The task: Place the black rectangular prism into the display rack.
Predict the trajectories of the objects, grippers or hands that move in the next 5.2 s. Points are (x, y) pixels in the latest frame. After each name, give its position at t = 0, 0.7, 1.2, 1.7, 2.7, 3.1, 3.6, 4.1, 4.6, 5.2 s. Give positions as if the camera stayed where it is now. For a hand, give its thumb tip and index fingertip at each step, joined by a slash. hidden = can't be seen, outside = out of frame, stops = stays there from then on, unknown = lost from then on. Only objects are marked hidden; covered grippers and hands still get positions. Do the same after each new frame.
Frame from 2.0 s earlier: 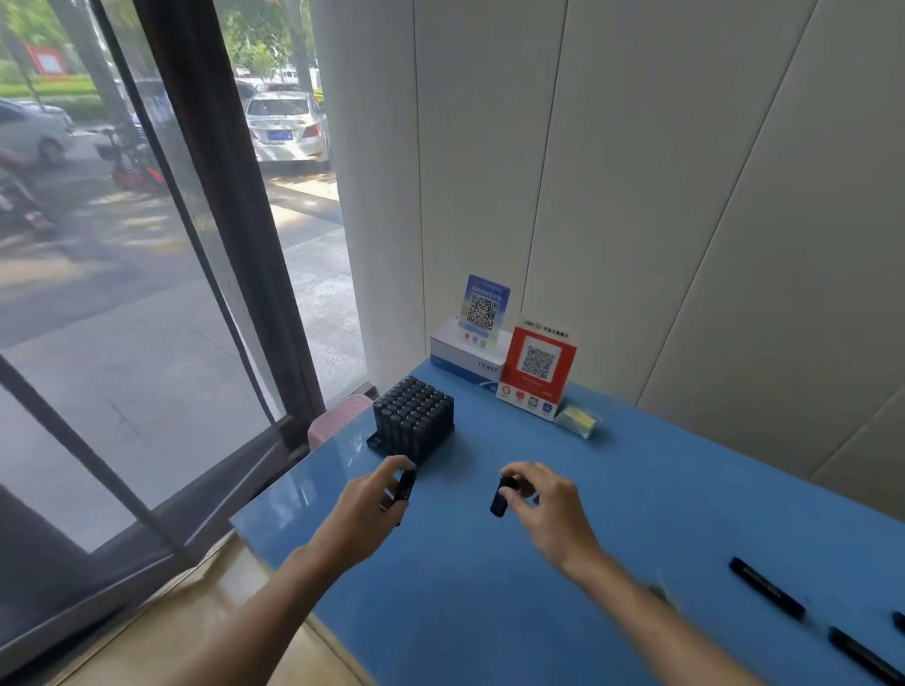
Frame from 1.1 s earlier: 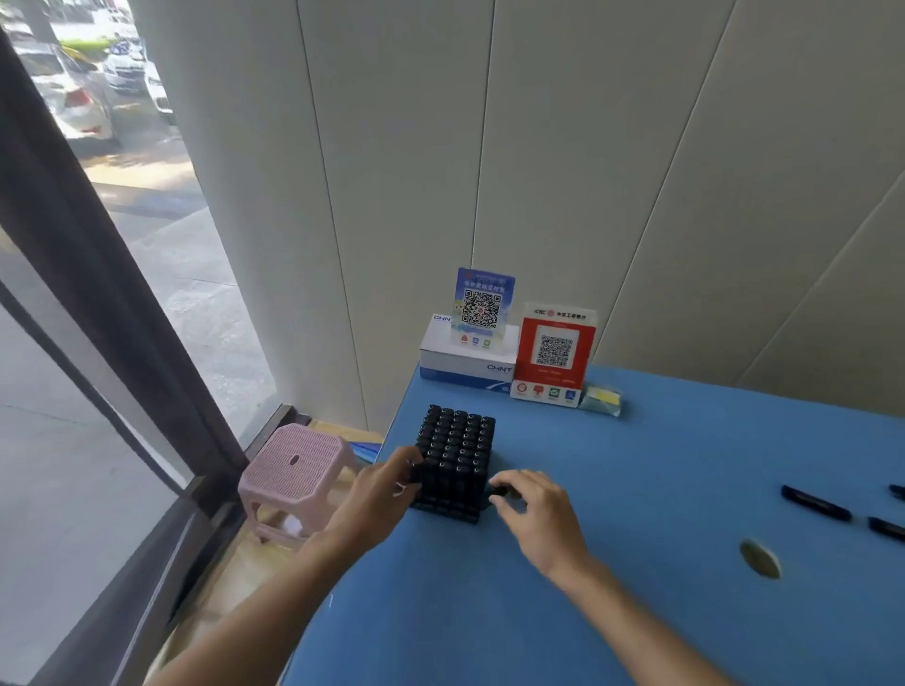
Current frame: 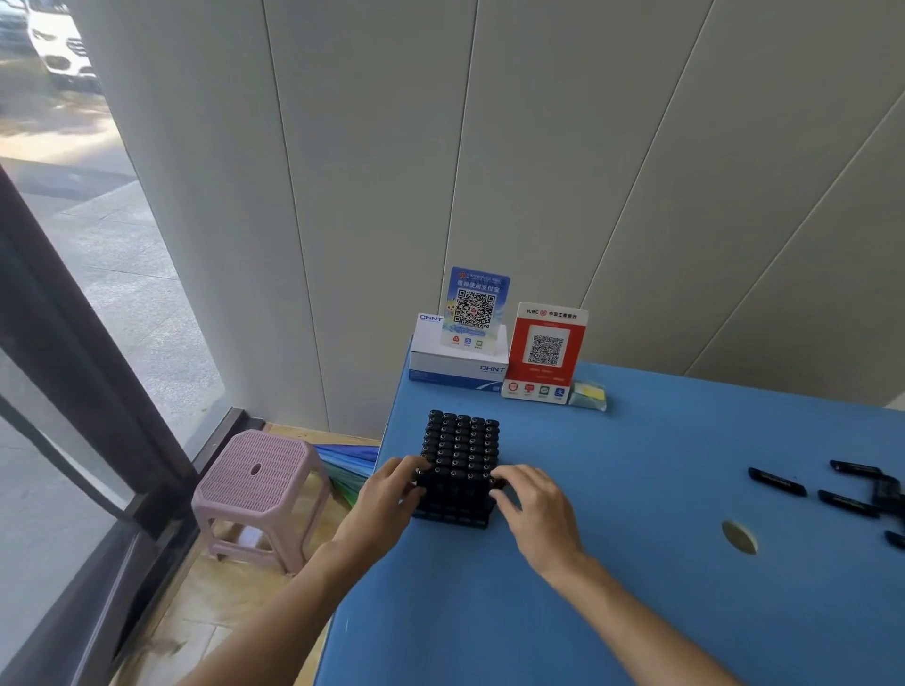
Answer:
black rectangular lighter: (895, 539) (895, 539) (895, 539) (895, 539) (895, 539) (895, 539) outside outside outside outside
left hand: (419, 488)/(426, 466) (425, 485)/(426, 467) (457, 494)/(456, 467) (775, 628)/(740, 588) outside outside outside outside outside outside
right hand: (492, 497)/(493, 480) (487, 501)/(488, 496) (549, 504)/(548, 471) outside outside outside outside outside outside outside

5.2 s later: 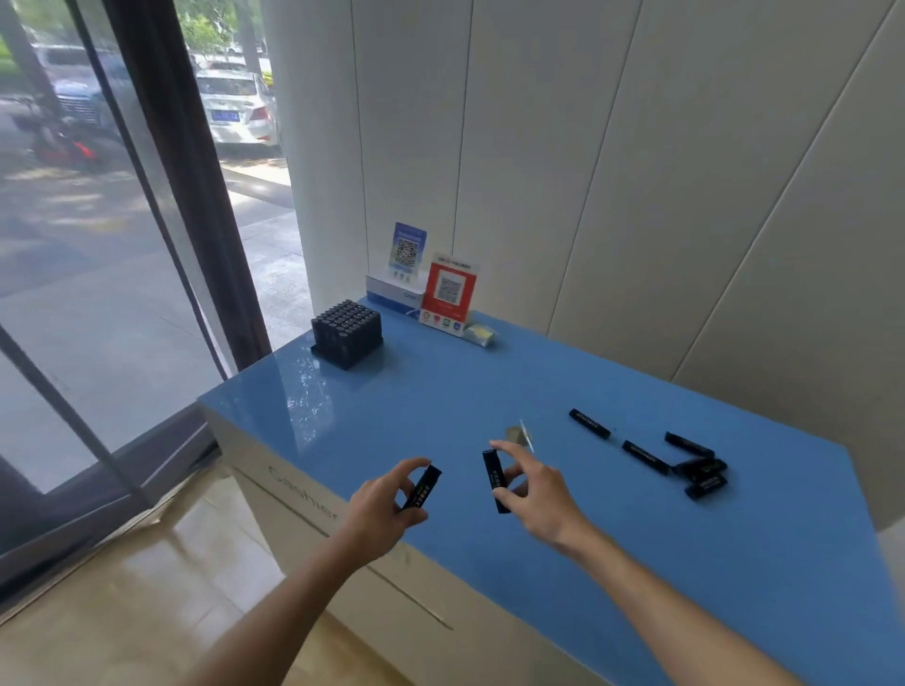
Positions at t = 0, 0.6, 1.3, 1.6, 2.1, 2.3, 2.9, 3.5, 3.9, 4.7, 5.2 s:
black rectangular lighter: (421, 489) (330, 399) (303, 339) (307, 330) (315, 327) (319, 327) (323, 328) hidden hidden hidden hidden
black rectangular lighter: (496, 480) (404, 394) (344, 342) (333, 332) (332, 329) (337, 332) (340, 334) hidden hidden hidden hidden
left hand: (427, 510)/(432, 460) (337, 413)/(336, 377) (305, 342)/(311, 319) (305, 330)/(316, 315) (311, 328)/(316, 318) (314, 331)/(318, 319) (319, 329)/(324, 320) (324, 327)/(334, 313) (346, 357)/(358, 339) (518, 507)/(530, 495) (613, 493)/(617, 480)
right hand: (495, 487)/(486, 441) (402, 397)/(396, 372) (344, 343)/(338, 321) (329, 333)/(328, 313) (325, 327)/(326, 320) (329, 332)/(331, 325) (334, 339)/(333, 333) (342, 345)/(350, 329) (383, 370)/(407, 355) (625, 588)/(661, 573) (721, 555)/(740, 543)

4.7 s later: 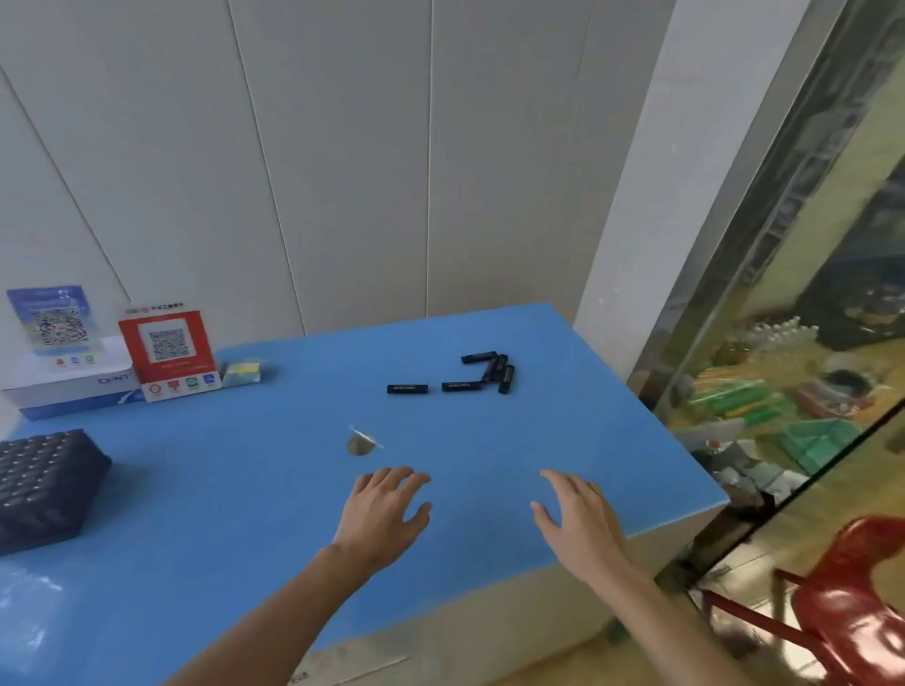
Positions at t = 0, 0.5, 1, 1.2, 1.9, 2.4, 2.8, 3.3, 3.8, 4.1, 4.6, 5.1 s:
black rectangular lighter: (462, 386) (462, 386) (462, 386) (462, 386) (479, 398) (514, 418) (507, 436) (368, 511) (162, 594) (52, 587) outside outside
black rectangular lighter: (506, 378) (506, 378) (506, 378) (506, 378) (522, 390) (566, 395) (563, 414) (430, 467) (271, 506) (165, 507) (60, 499) (16, 494)
left hand: (424, 507)/(422, 487) (468, 432)/(463, 419) (464, 406)/(462, 385) (469, 403)/(467, 380) (474, 397)/(477, 382) (521, 425)/(519, 406) (517, 446)/(511, 416) (379, 512)/(370, 477) (168, 589)/(153, 555) (57, 582)/(38, 552) outside outside
right hand: (535, 495)/(544, 464) (553, 420)/(555, 403) (526, 380)/(522, 369) (512, 381)/(504, 367) (533, 413)/(536, 400) (563, 390)/(559, 387) (548, 408)/(547, 397) (412, 461)/(410, 453) (257, 498)/(248, 489) (147, 497)/(143, 487) (46, 493)/(45, 477) outside

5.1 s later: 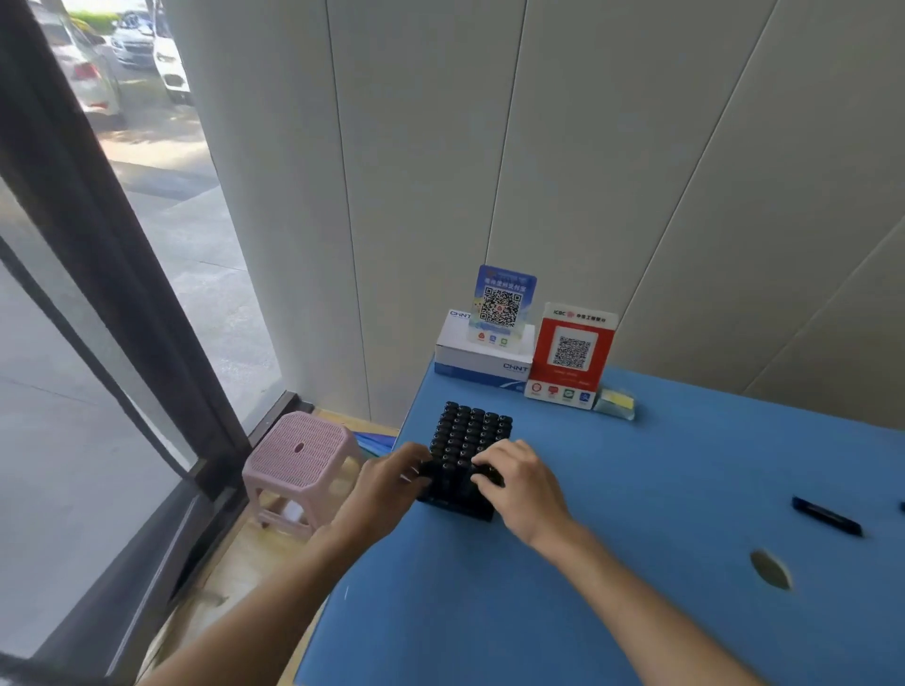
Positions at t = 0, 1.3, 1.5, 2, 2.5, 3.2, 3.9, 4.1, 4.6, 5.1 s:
black rectangular lighter: (827, 516) (827, 516) (827, 516) (827, 516) (827, 516) (827, 516) (862, 553) outside outside outside
left hand: (425, 480)/(429, 461) (438, 486)/(439, 455) (480, 503)/(483, 472) (733, 670)/(736, 631) (875, 661)/(884, 628) (834, 530)/(837, 509) (870, 564)/(863, 538) outside outside outside/(854, 654)
right hand: (474, 473)/(472, 459) (496, 491)/(502, 461) (572, 513)/(580, 480) outside outside outside outside outside outside outside

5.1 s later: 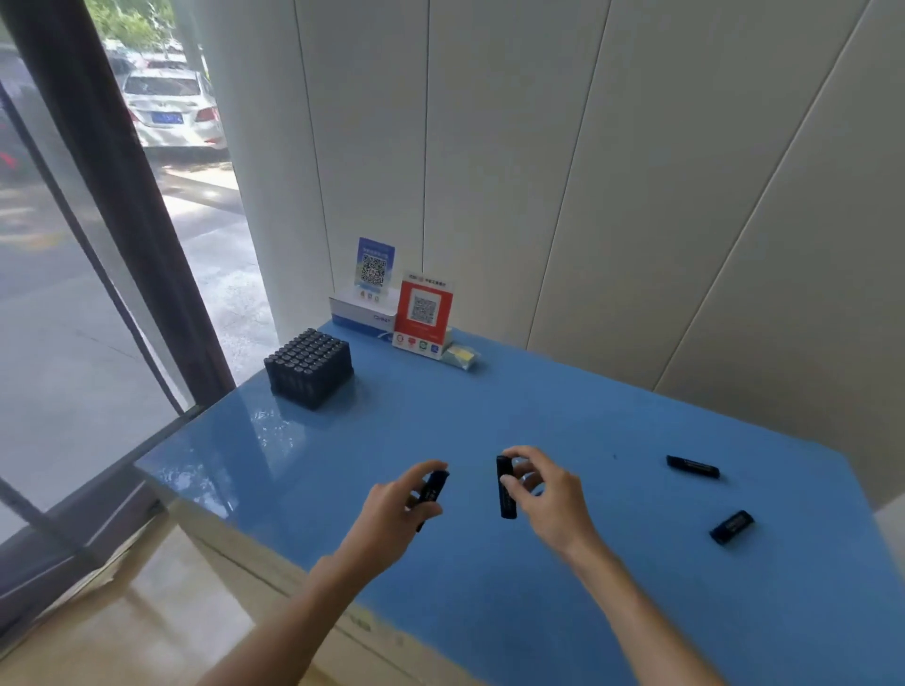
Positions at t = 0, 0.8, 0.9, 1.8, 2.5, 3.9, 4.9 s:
black rectangular lighter: (430, 495) (286, 406) (277, 393) (262, 362) (278, 369) hidden hidden
black rectangular lighter: (506, 487) (344, 415) (332, 403) (288, 365) (283, 370) hidden hidden
left hand: (437, 506)/(448, 470) (286, 410)/(291, 379) (281, 396)/(284, 365) (261, 368)/(259, 349) (272, 374)/(273, 358) (306, 388)/(315, 368) (542, 598)/(553, 579)
right hand: (504, 479)/(501, 461) (349, 415)/(341, 392) (334, 403)/(328, 382) (286, 376)/(283, 357) (284, 379)/(285, 362) (331, 403)/(345, 386) (604, 674)/(629, 653)

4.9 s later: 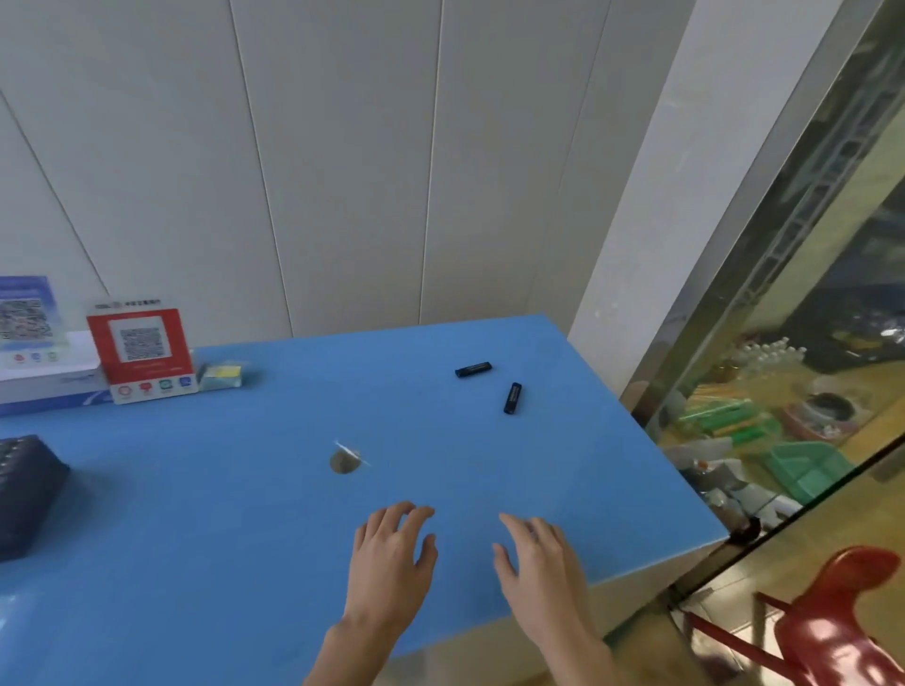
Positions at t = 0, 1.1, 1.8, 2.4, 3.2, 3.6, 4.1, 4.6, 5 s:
black rectangular lighter: (474, 369) (474, 369) (491, 386) (472, 464) (148, 673) outside outside outside outside
black rectangular lighter: (513, 397) (513, 397) (545, 383) (536, 430) (275, 569) (178, 545) (53, 536) outside outside
left hand: (429, 542)/(429, 520) (472, 375)/(469, 364) (489, 386)/(494, 371) (474, 464)/(478, 441) (129, 669)/(136, 639) outside outside outside outside
right hand: (495, 557)/(502, 529) (555, 437)/(511, 405) (541, 386)/(532, 375) (534, 437)/(521, 417) (257, 581)/(236, 559) (157, 553)/(137, 531) (44, 541)/(34, 521) outside outside

